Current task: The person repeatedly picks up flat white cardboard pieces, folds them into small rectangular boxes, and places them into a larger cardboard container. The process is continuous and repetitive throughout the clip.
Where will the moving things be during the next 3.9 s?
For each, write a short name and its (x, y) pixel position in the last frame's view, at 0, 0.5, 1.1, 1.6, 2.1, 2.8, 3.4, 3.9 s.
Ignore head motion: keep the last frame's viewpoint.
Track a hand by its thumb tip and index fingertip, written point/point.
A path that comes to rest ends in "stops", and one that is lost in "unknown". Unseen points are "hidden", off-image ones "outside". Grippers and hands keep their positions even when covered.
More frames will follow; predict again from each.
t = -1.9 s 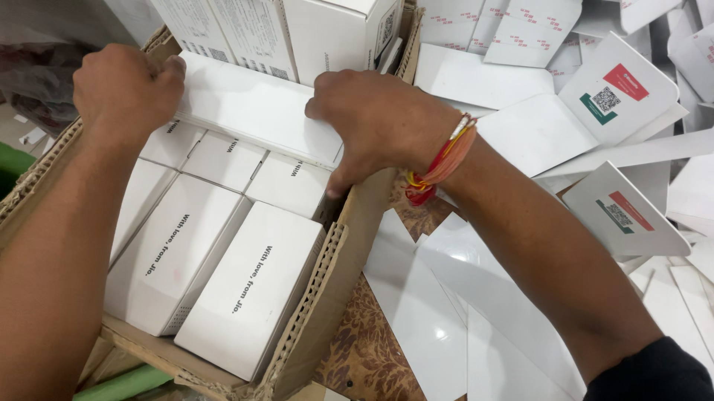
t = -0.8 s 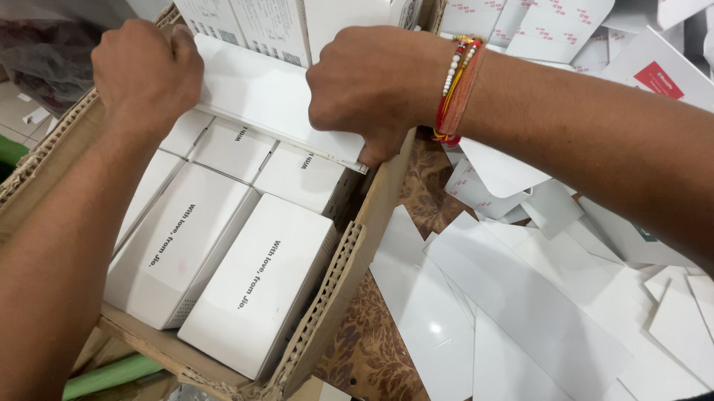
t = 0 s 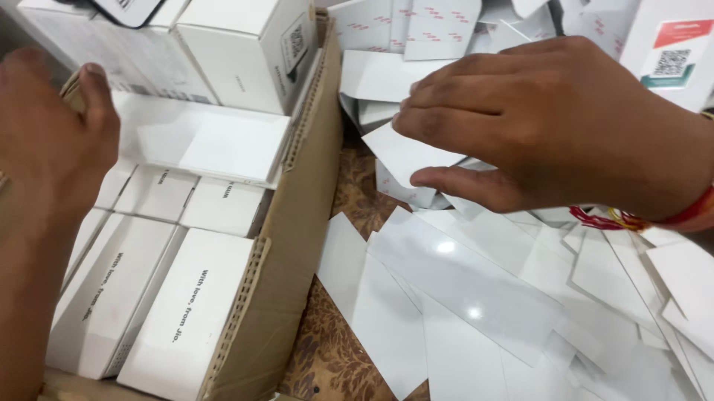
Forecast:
flat white cardboard sheet: (464, 284) (464, 284) (482, 293) (449, 298) (446, 307) (464, 303) (444, 275) (330, 236)
flat white cardboard sheet: hidden outside (710, 313) (698, 314) (629, 312) (649, 313) hidden hidden
left hand: (93, 89)/(57, 88) (210, 137)/(196, 119) (509, 342)/(554, 281) (485, 345)/(530, 285) (492, 365)/(530, 290) (507, 364)/(555, 286) (508, 330)/(598, 259) (354, 303)/(422, 194)
right hand: (435, 185)/(418, 125) (657, 344)/(668, 302) (649, 366)/(649, 287) (635, 355)/(634, 295) (632, 356)/(618, 288) (637, 327)/(619, 299) (670, 305)/(638, 280) (451, 302)/(458, 230)

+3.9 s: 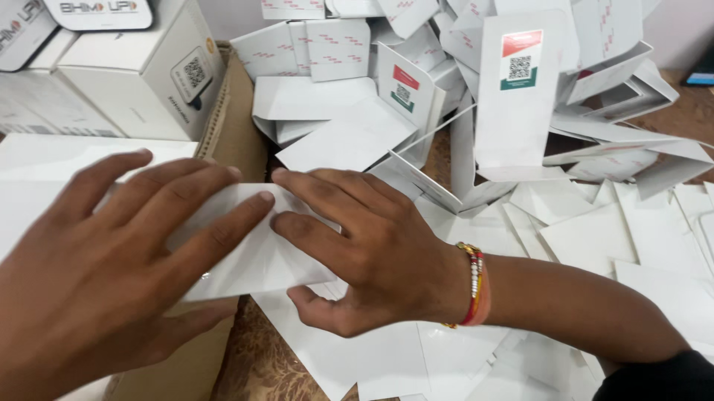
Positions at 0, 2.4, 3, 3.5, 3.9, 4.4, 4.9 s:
flat white cardboard sheet: (206, 245) hidden hidden hidden hidden (121, 155) hidden
flat white cardboard sheet: hidden (503, 287) (522, 286) (508, 303) (463, 300) (278, 266) outside
right hand: (294, 286)/(279, 218) (505, 342)/(497, 292) (533, 345)/(535, 290) (545, 360)/(526, 291) (520, 360)/(510, 289) (379, 343)/(384, 260) (89, 274)/(84, 192)

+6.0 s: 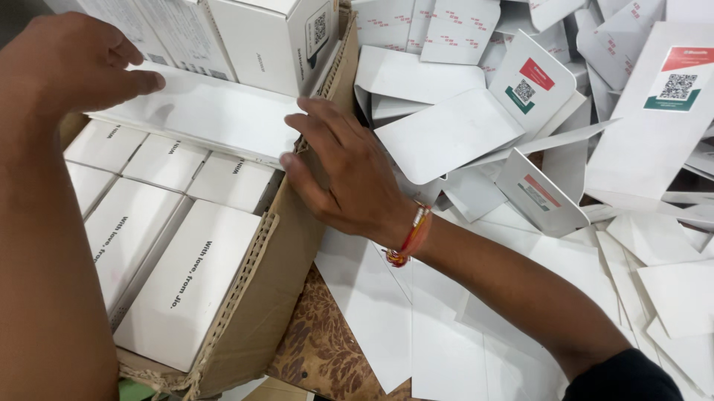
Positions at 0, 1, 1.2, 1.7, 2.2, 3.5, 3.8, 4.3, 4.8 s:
flat white cardboard sheet: (201, 111) hidden hidden hidden (349, 132) stops
flat white cardboard sheet: hidden (568, 338) (565, 329) (550, 307) (518, 307) (504, 297) (506, 291) (448, 242) (371, 190)
left hand: (154, 87)/(122, 62) (387, 275)/(395, 246) (378, 284)/(384, 256) (397, 281)/(410, 251) (430, 295)/(492, 255) (391, 288)/(454, 222) (376, 286)/(428, 212) (427, 309)/(459, 181) (401, 232)/(377, 140)
right hand: (290, 163)/(297, 124) (590, 397)/(594, 301) (592, 391)/(591, 314) (572, 379)/(594, 317) (537, 369)/(580, 330) (546, 359)/(604, 319) (560, 348)/(603, 295) (506, 309)/(553, 241) (365, 236)/(400, 157)

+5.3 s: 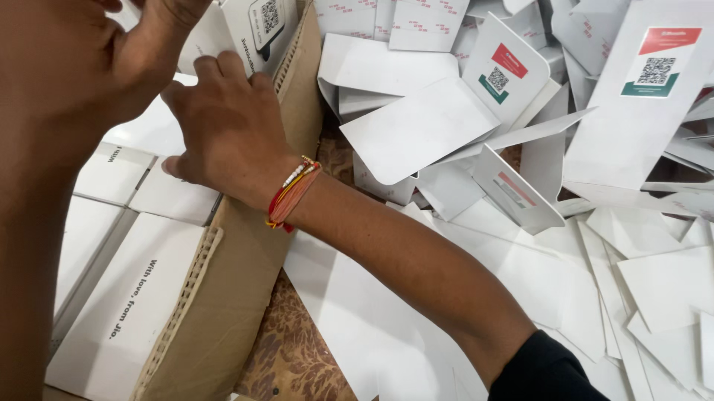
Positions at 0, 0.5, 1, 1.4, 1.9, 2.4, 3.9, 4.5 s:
flat white cardboard sheet: (151, 123) (79, 99) (256, 128) (256, 128) (256, 128) (256, 128) hidden hidden
flat white cardboard sheet: hidden hidden (456, 298) (464, 318) (465, 310) (447, 286) (110, 117) (136, 135)
left hand: (220, 83)/(175, 31) (254, 69)/(228, 60) (400, 269)/(388, 246) (366, 284)/(369, 255) (374, 298)/(398, 245) (356, 303)/(426, 211) unknown
right hand: (154, 162)/(180, 109) (173, 165)/(204, 96) (426, 308)/(430, 258) (466, 384)/(474, 310) (514, 391)/(482, 282) (514, 380)/(493, 290) (161, 166)/(151, 129) (186, 139)/(193, 126)

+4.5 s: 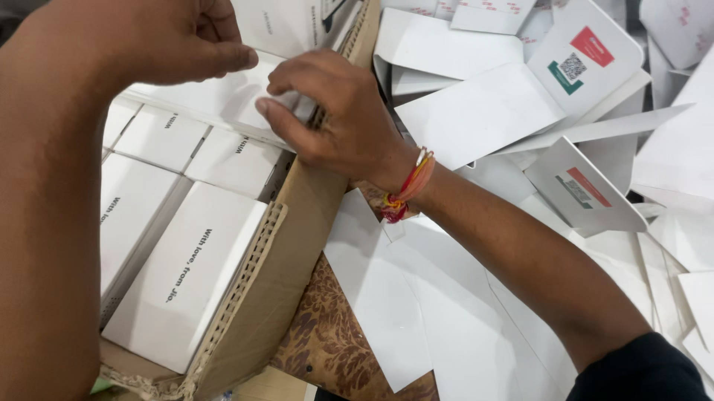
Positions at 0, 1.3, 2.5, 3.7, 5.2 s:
flat white cardboard sheet: (212, 98) (284, 86) (284, 86) hidden hidden
flat white cardboard sheet: (480, 323) (483, 295) (442, 227) (202, 61) (242, 104)
left hand: (242, 61)/(220, 48) (402, 259)/(412, 231) (347, 239)/(430, 126) (164, 49)/outside (234, 75)/(257, 45)
right hand: (264, 106)/(271, 93) (472, 355)/(488, 249) (525, 322)/(564, 244) (195, 103)/(198, 28) (255, 108)/(254, 61)

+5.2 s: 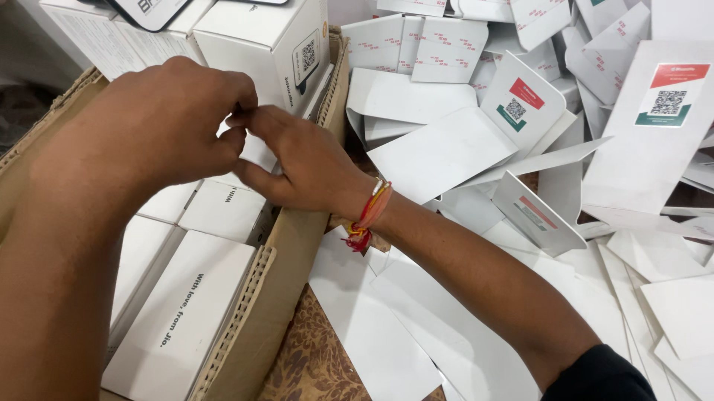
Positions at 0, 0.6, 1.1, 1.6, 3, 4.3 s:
flat white cardboard sheet: (229, 162) (201, 142) (201, 142) (201, 142) (201, 142) hidden
flat white cardboard sheet: (457, 332) (457, 332) (472, 331) (461, 317) (372, 275) (210, 146)
left hand: (220, 143)/(239, 116) (373, 280)/(408, 253) (353, 305)/(373, 264) (377, 318)/(428, 247) (343, 319)/(349, 188) (193, 163)/(187, 127)
right hand: (239, 169)/(236, 129) (427, 309)/(421, 261) (475, 390)/(483, 315) (494, 385)/(494, 300) (415, 364)/(410, 262) (209, 196)/(244, 152)

